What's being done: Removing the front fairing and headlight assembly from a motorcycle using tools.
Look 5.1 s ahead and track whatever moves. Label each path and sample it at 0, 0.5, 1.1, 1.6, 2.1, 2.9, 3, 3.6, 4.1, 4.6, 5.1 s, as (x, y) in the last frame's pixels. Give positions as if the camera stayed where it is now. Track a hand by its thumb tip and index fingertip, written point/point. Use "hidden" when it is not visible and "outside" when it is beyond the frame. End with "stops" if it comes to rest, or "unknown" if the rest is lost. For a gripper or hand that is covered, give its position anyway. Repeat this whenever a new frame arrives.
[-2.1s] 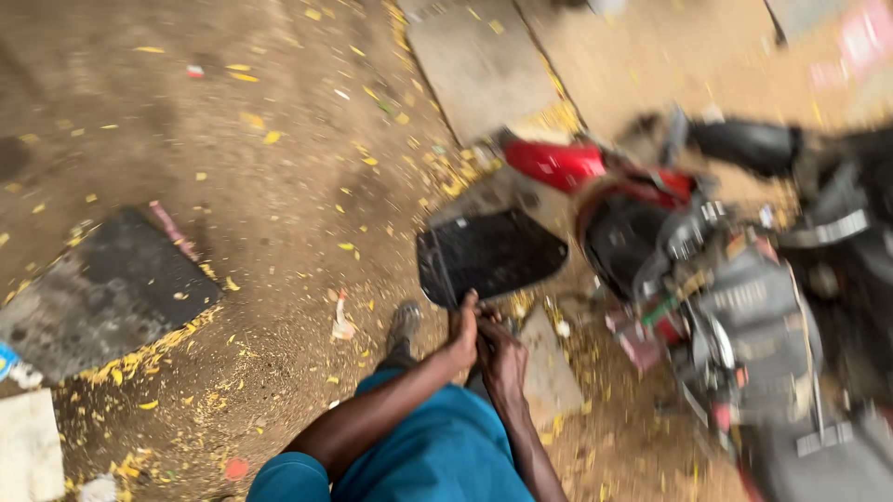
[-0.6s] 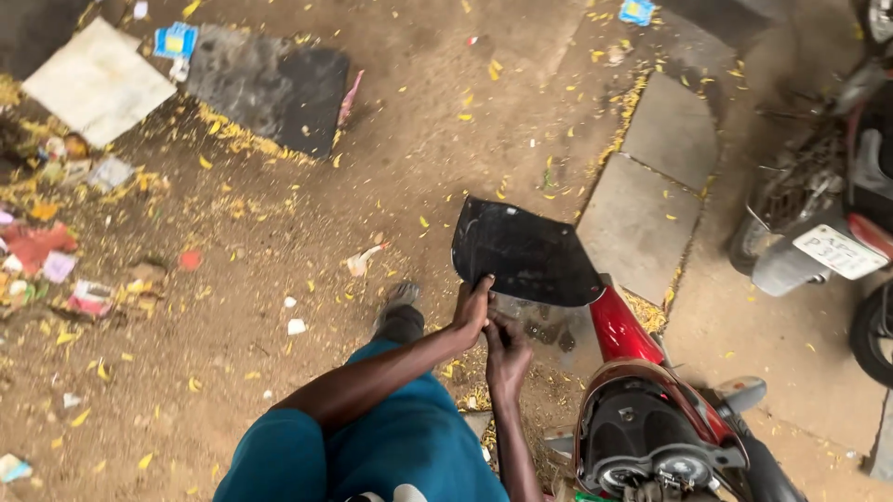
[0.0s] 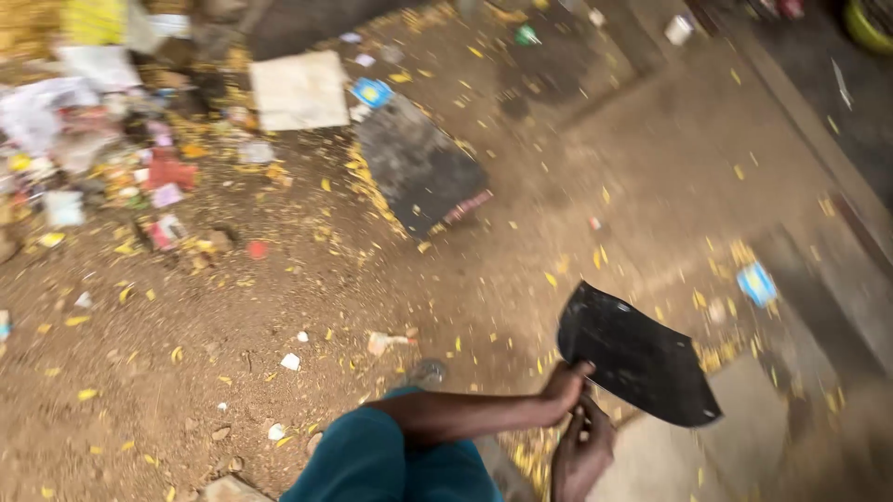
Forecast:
black tinted motorcycle visor: (635, 354) (716, 203) (767, 142) outside outside outside outside outside outside outside outside
left hand: (590, 366)/(592, 380) (677, 238)/(676, 250) (741, 201)/(748, 204) outside outside outside outside outside outside outside outside
right hand: (579, 411)/(584, 399) (665, 288)/(671, 271) (776, 230)/(784, 211) outside outside outside outside outside outside outside outside

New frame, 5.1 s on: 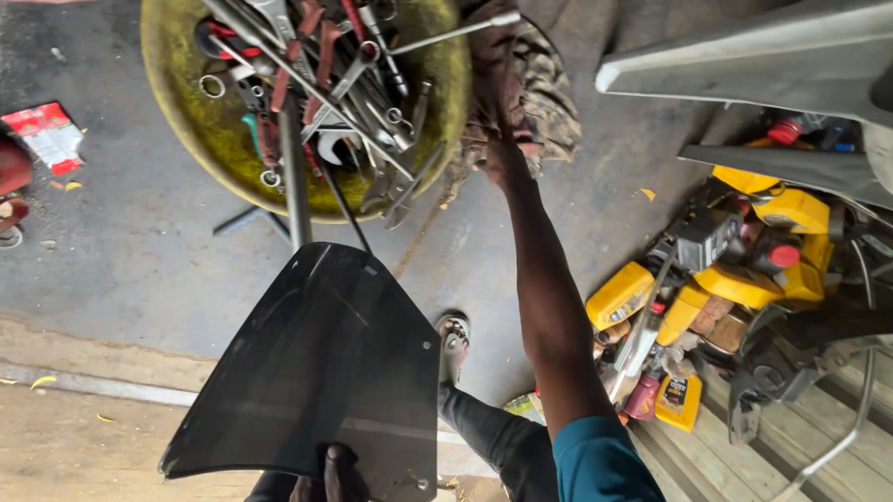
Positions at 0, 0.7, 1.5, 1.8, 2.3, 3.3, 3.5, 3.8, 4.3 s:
black tinted motorcycle visor: (324, 374) (361, 351) outside hidden hidden hidden hidden hidden hidden
left hand: (342, 403)/(358, 414) (358, 422)/(368, 429) unknown
right hand: (485, 151)/(488, 137) (501, 119)/(508, 102) unknown

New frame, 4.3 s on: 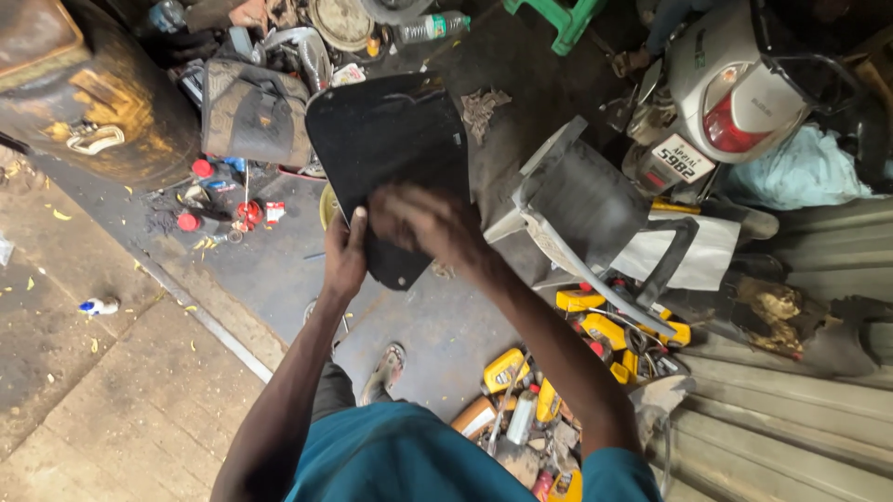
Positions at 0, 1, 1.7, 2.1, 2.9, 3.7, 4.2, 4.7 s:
black tinted motorcycle visor: (391, 167) (288, 302) outside outside outside outside outside outside
dirty brown rag: (407, 219) (178, 231) (63, 485) outside outside outside outside outside
left hand: (360, 214)/(370, 203) (243, 305)/(240, 286) outside outside outside outside outside outside
right hand: (406, 217)/(395, 188) (195, 251)/(162, 236) outside outside outside outside outside outside

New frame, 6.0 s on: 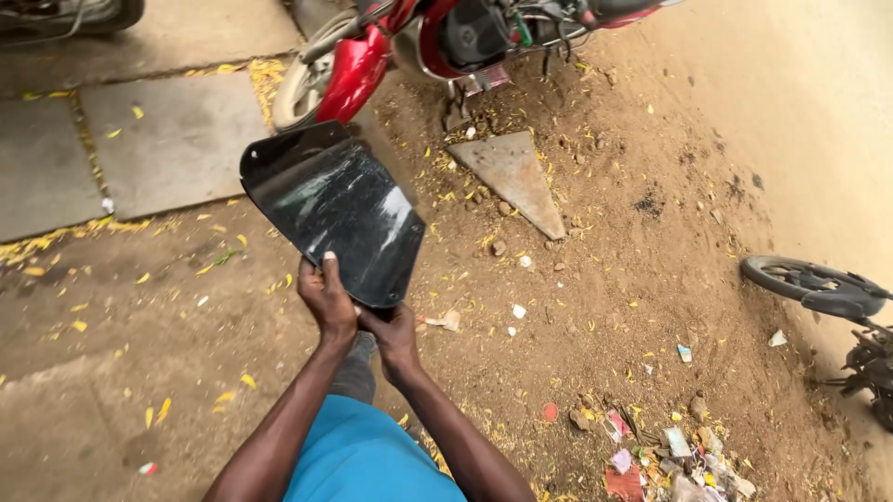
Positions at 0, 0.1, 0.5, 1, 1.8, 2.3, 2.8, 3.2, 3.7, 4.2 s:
black tinted motorcycle visor: (338, 209) (371, 174) (477, 92) (443, 18) (414, 13) (393, 18) (420, 22) (435, 22) (445, 64) (477, 66)
small dark fastener: hidden hidden hidden hidden (525, 67) (517, 40) (496, 28) (488, 48) (478, 87) (485, 96)
left hand: (328, 251)/(331, 242) (367, 218)/(368, 210) (462, 120)/(464, 123) (459, 66)/(456, 62) (455, 61)/(445, 59) (418, 60)/(415, 55) (425, 45)/(418, 52) (445, 55)/(422, 38) (462, 97)/(454, 88) (490, 96)/(478, 88)
right hand: (357, 307)/(357, 296) (390, 271)/(390, 261) (479, 172)/(482, 161) (487, 111)/(482, 104) (531, 63)/(524, 63) (522, 43)/(520, 37) (502, 31)/(501, 26) (495, 45)/(491, 44) (485, 88)/(480, 80) (489, 101)/(483, 96)

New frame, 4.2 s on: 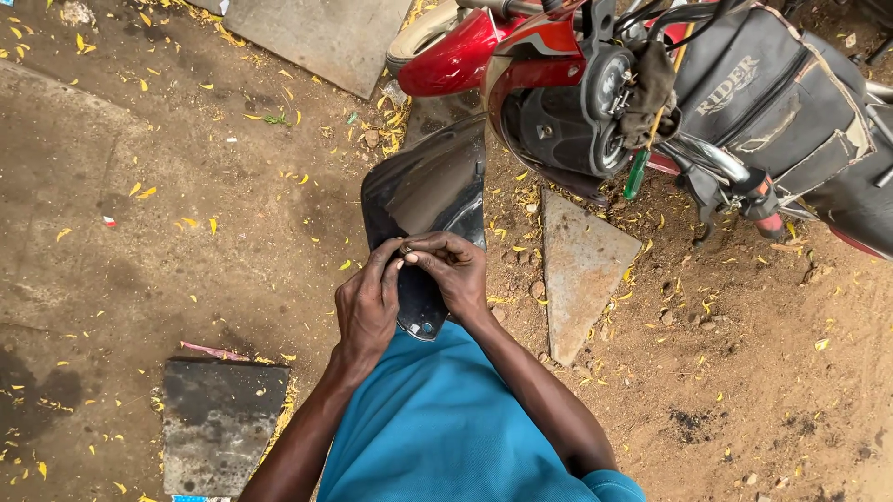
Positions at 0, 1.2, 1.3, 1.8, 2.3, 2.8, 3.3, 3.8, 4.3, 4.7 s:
black tinted motorcycle visor: (426, 212) (439, 227) (441, 227) (430, 228) (435, 225) (428, 206) (404, 113) (398, 65) (401, 60) (403, 58)
small dark fastener: (405, 251) (416, 261) (419, 261) (453, 249) (490, 244) (528, 200) (509, 110) (501, 112) hidden hidden
left hand: (397, 261)/(397, 238) (410, 270)/(411, 252) (411, 269)/(414, 249) (402, 266)/(408, 244) (404, 264)/(407, 242) (401, 239)/(402, 219) (372, 134)/(377, 116) (365, 80)/(372, 68) (366, 69)/(375, 56) (366, 66)/(377, 55)
right hand: (413, 257)/(412, 245) (426, 265)/(421, 254) (429, 263)/(424, 253) (464, 253)/(458, 244) (502, 250)/(496, 240) (533, 210)/(531, 198) (508, 118)/(516, 116) (499, 113)/(505, 112) (491, 121)/(488, 127) (494, 117)/(494, 120)

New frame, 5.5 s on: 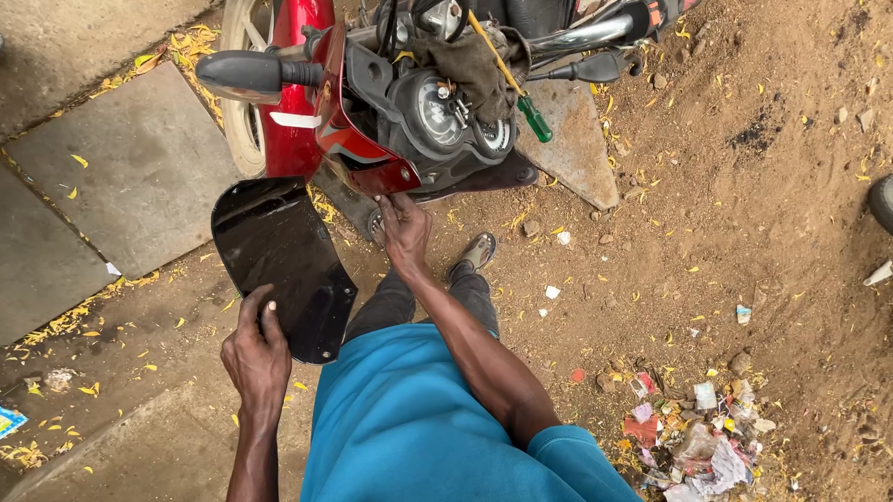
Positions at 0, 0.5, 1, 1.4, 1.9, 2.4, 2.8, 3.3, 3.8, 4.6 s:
black tinted motorcycle visor: (283, 265) (285, 263) (290, 258) (290, 260) (293, 257) (285, 258) (315, 256) (332, 268) (335, 296) (362, 306)
small dark fastener: hidden hidden hidden hidden hidden (403, 208) (403, 234) (347, 293) (338, 332) (369, 340)
left hand: (269, 309)/(266, 287) (268, 307)/(266, 286) (272, 301)/(269, 279) (275, 300)/(273, 281) (277, 298)/(275, 279) (268, 303)/(266, 281) (296, 299)/(296, 277) (326, 314)/(319, 292) (334, 342)/(324, 329) (368, 353)/(358, 342)
right hand: (384, 197)/(384, 191) (386, 192)/(381, 193) (386, 197)/(384, 191) (387, 199)/(386, 188) (384, 196)/(381, 191) (406, 215)/(406, 202) (408, 244)/(410, 228) (358, 300)/(346, 285) (349, 331)/(336, 320) (379, 336)/(371, 328)

